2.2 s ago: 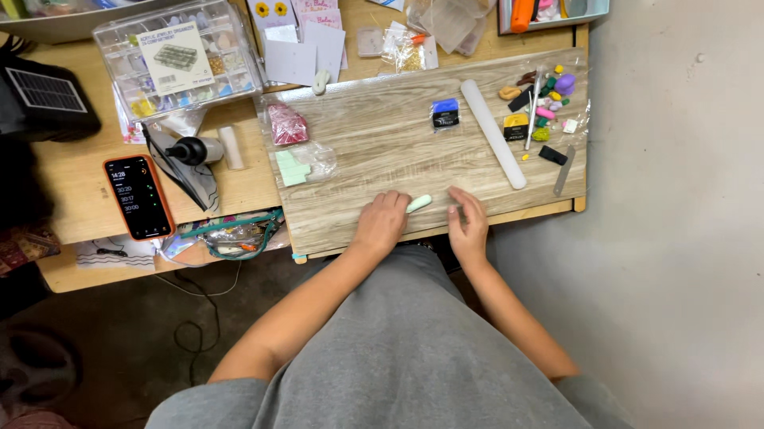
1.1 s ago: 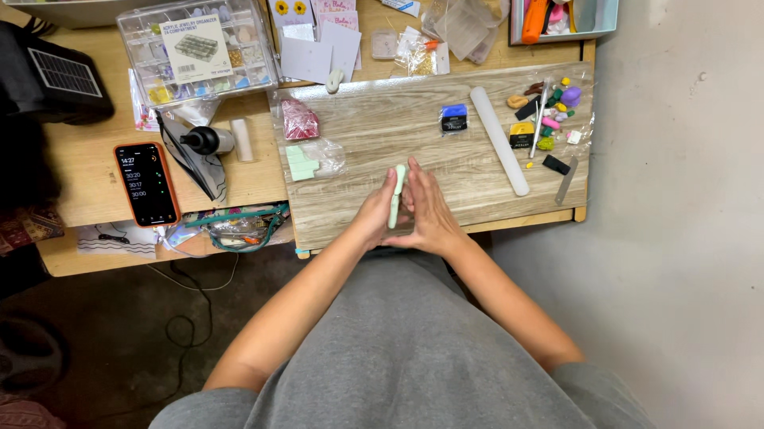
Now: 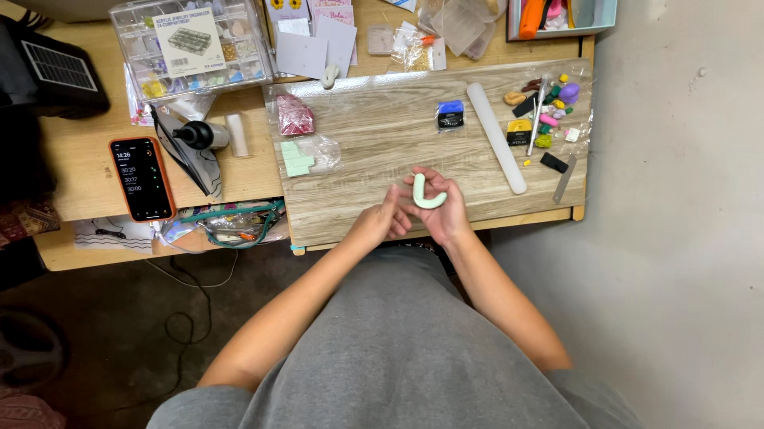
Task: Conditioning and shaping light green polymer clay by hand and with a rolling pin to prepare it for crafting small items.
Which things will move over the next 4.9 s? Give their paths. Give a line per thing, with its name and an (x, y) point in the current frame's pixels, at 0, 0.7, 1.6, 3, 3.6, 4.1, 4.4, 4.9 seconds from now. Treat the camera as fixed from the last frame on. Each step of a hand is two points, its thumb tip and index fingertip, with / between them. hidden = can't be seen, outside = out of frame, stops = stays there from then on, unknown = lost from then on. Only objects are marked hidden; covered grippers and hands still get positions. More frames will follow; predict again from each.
light green clay piece: (424, 200) hidden hidden (394, 162) (386, 186) (381, 205) (383, 204) (387, 203)
left hand: (393, 185)/(412, 225) (381, 207)/(371, 212) (345, 223)/(347, 195) (337, 220)/(345, 196) (337, 223)/(345, 199) (336, 221)/(347, 199) stops
right hand: (435, 184)/(417, 165) (427, 150)/(415, 180) (379, 229)/(380, 190) (332, 171)/(351, 120) (352, 213)/(370, 166) (359, 208)/(375, 162) (357, 196)/(359, 152) (368, 208)/(372, 169)

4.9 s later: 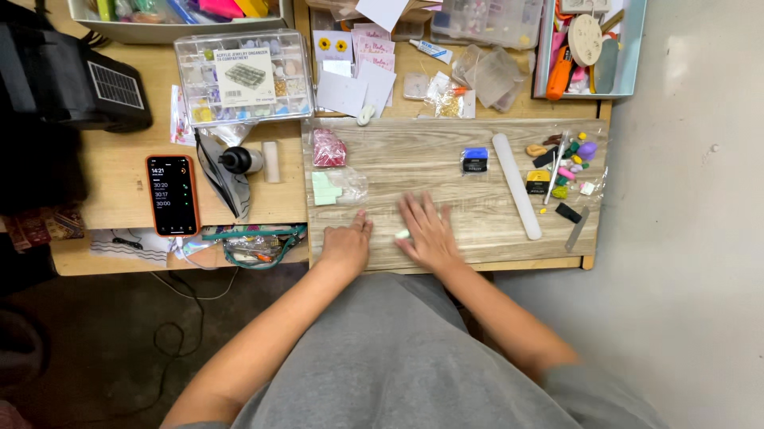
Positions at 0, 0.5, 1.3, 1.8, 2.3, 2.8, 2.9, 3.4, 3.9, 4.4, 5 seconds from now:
light green clay piece: (409, 232) (413, 233) (396, 206) (400, 200) (412, 226) (434, 215) (446, 234) (437, 236) (439, 237) (440, 246) (434, 242)
left hand: (359, 240)/(369, 224) (359, 246)/(369, 224) (368, 247)/(368, 228) (365, 250)/(366, 228) (365, 252)/(368, 227) (362, 254)/(366, 227) (359, 253)/(366, 226) (360, 252)/(368, 228) (360, 256)/(367, 224) (369, 251)/(368, 222) (370, 232)/(373, 227)
right hand: (391, 236)/(398, 199) (398, 247)/(406, 204) (375, 184)/(391, 142) (371, 174)/(390, 134) (420, 228)/(414, 221) (376, 218)/(387, 181) (390, 251)/(390, 218) (382, 258)/(387, 220) (383, 253)/(390, 215) (384, 264)/(389, 229) (399, 246)/(404, 211)

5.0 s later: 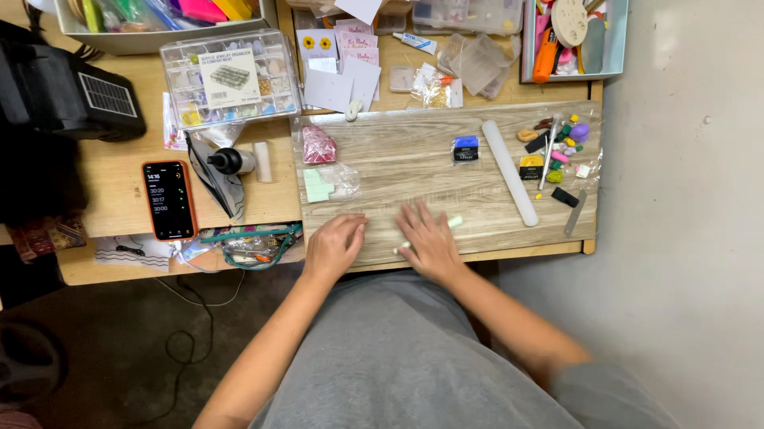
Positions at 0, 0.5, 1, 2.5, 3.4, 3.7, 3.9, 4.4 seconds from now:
light green clay piece: (430, 235) (426, 235) (413, 243) (411, 208) (416, 214) (426, 204) stops
left hand: (364, 227)/(367, 222) (379, 228)/(379, 228) (384, 229)/(384, 229) (395, 222)/(391, 216) (421, 189)/(430, 204) (421, 189)/(433, 219) (431, 193)/(431, 220) (445, 214)/(418, 206)
right hand: (395, 241)/(398, 205) (393, 236)/(396, 199) (401, 237)/(397, 199) (430, 207)/(425, 192) (449, 221)/(445, 218) (512, 204)/(525, 189) (508, 201)/(525, 187) (509, 206)/(519, 193)

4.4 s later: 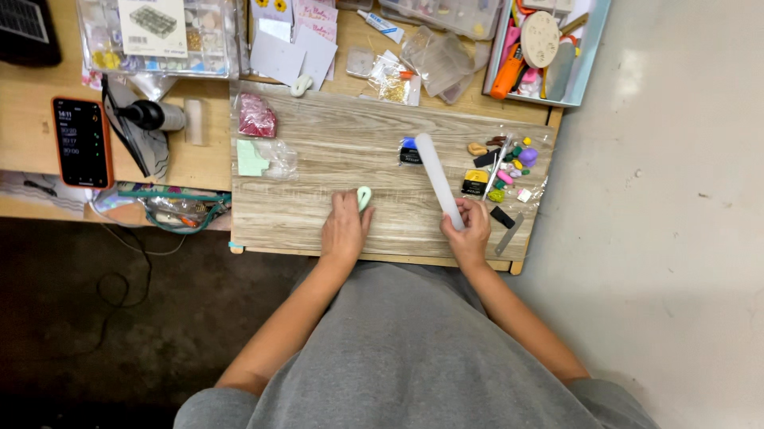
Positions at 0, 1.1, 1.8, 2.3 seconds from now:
translucent white rolling pin: (441, 184) (370, 206) (366, 225) (368, 210)
left hand: (380, 209)/(357, 195) (355, 179)/(347, 141) (353, 212)/(354, 178) (356, 187)/(354, 152)
right hand: (446, 213)/(458, 201) (401, 179)/(429, 154) (391, 214)/(409, 188) (391, 192)/(409, 165)

